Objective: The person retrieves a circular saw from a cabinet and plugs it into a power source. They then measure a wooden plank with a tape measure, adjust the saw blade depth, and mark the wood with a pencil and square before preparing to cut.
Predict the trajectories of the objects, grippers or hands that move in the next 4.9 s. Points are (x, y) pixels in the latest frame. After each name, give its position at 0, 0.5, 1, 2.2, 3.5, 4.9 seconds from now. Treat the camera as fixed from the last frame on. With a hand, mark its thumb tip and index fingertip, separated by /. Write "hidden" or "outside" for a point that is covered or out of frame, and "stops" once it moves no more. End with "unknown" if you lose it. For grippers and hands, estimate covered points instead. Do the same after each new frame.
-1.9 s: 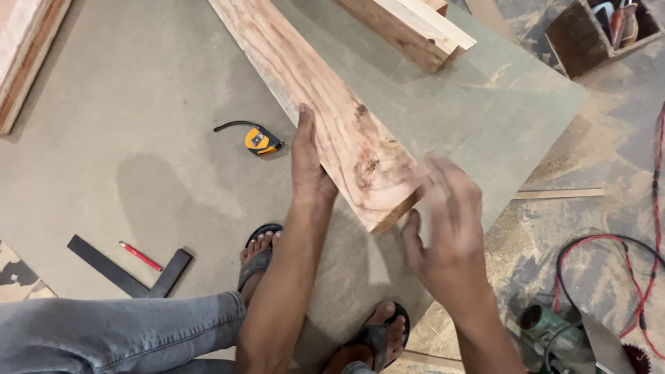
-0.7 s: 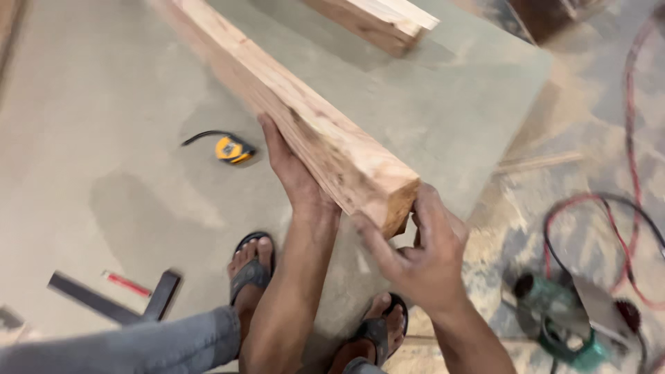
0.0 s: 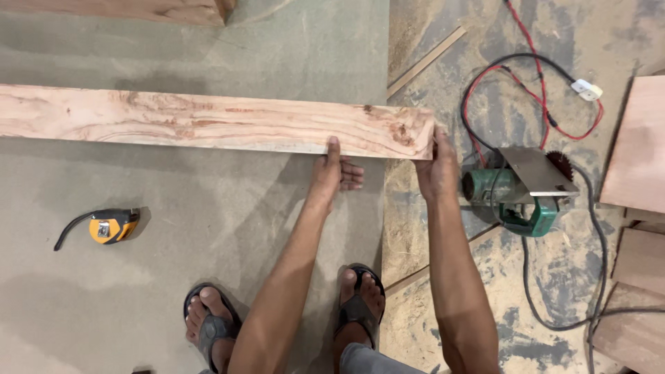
long wooden plank: (192, 122) (229, 124) (205, 136) (192, 140) (200, 123) (197, 142)
left hand: (333, 139)/(350, 161) (316, 157)/(329, 173) (219, 161)/(208, 178) (239, 158)/(252, 170) (54, 150)/(94, 105) (278, 170)/(273, 111)
right hand: (441, 130)/(426, 122) (423, 119)/(418, 133) (426, 149)/(420, 149) (443, 137)/(424, 131) (287, 218)/(275, 145) (451, 151)/(434, 145)

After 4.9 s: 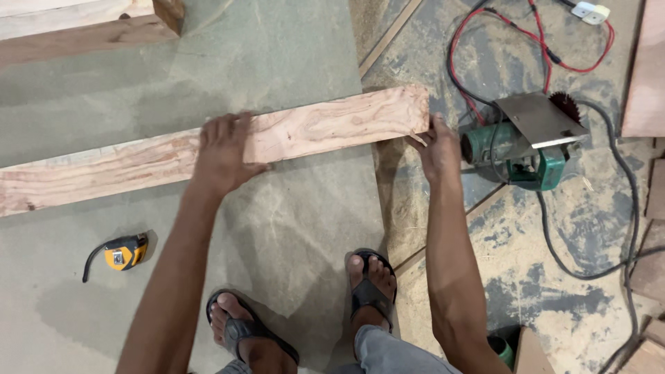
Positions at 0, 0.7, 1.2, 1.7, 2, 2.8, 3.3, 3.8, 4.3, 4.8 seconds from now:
long wooden plank: (187, 156) (199, 174) (181, 168) (251, 102) (227, 91) stops
black try square: outside outside outside outside outside outside outside (167, 368) (62, 79) (449, 20)
red pencil: outside outside outside hidden hidden (129, 362) (122, 263) (138, 256) (131, 226) (496, 97)
left hand: (266, 169)/(246, 112) (292, 174)/(268, 142) (295, 165)/(275, 141) (231, 129)/(213, 83) (10, 257)/outside (150, 366)/(153, 368) outside outside/(98, 369) outside (270, 116)/(255, 73)
right hand: (440, 114)/(422, 111) (471, 101)/(438, 102) (451, 109)/(440, 118) (351, 88)/(361, 72) (219, 174)/(217, 159) (145, 364)/outside (134, 269)/(105, 259) (133, 271)/(113, 243) (50, 237)/(65, 208) (454, 76)/(457, 85)

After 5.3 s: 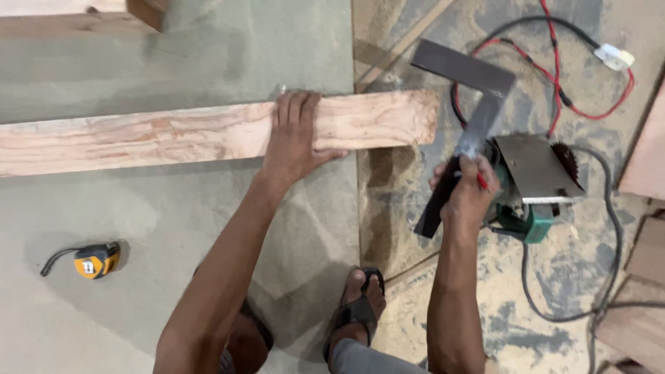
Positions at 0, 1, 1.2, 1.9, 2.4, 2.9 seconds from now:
long wooden plank: (187, 136) (190, 130) (190, 133) (187, 133) (188, 132) (197, 126)
black try square: (480, 123) (438, 146) (451, 147) (453, 133) (445, 132) (442, 133)
red pencil: (481, 180) (496, 211) (493, 210) (433, 138) (427, 128) (430, 144)
left hand: (340, 151)/(312, 95) (365, 100)/(360, 65) (375, 100)/(359, 68) (362, 102)/(354, 66) (360, 98)/(358, 64) (361, 100)/(361, 65)
right hand: (464, 157)/(457, 162) (496, 183)/(501, 160) (492, 187)/(493, 175) (431, 136)/(433, 119) (424, 128)/(423, 103) (423, 143)/(419, 122)

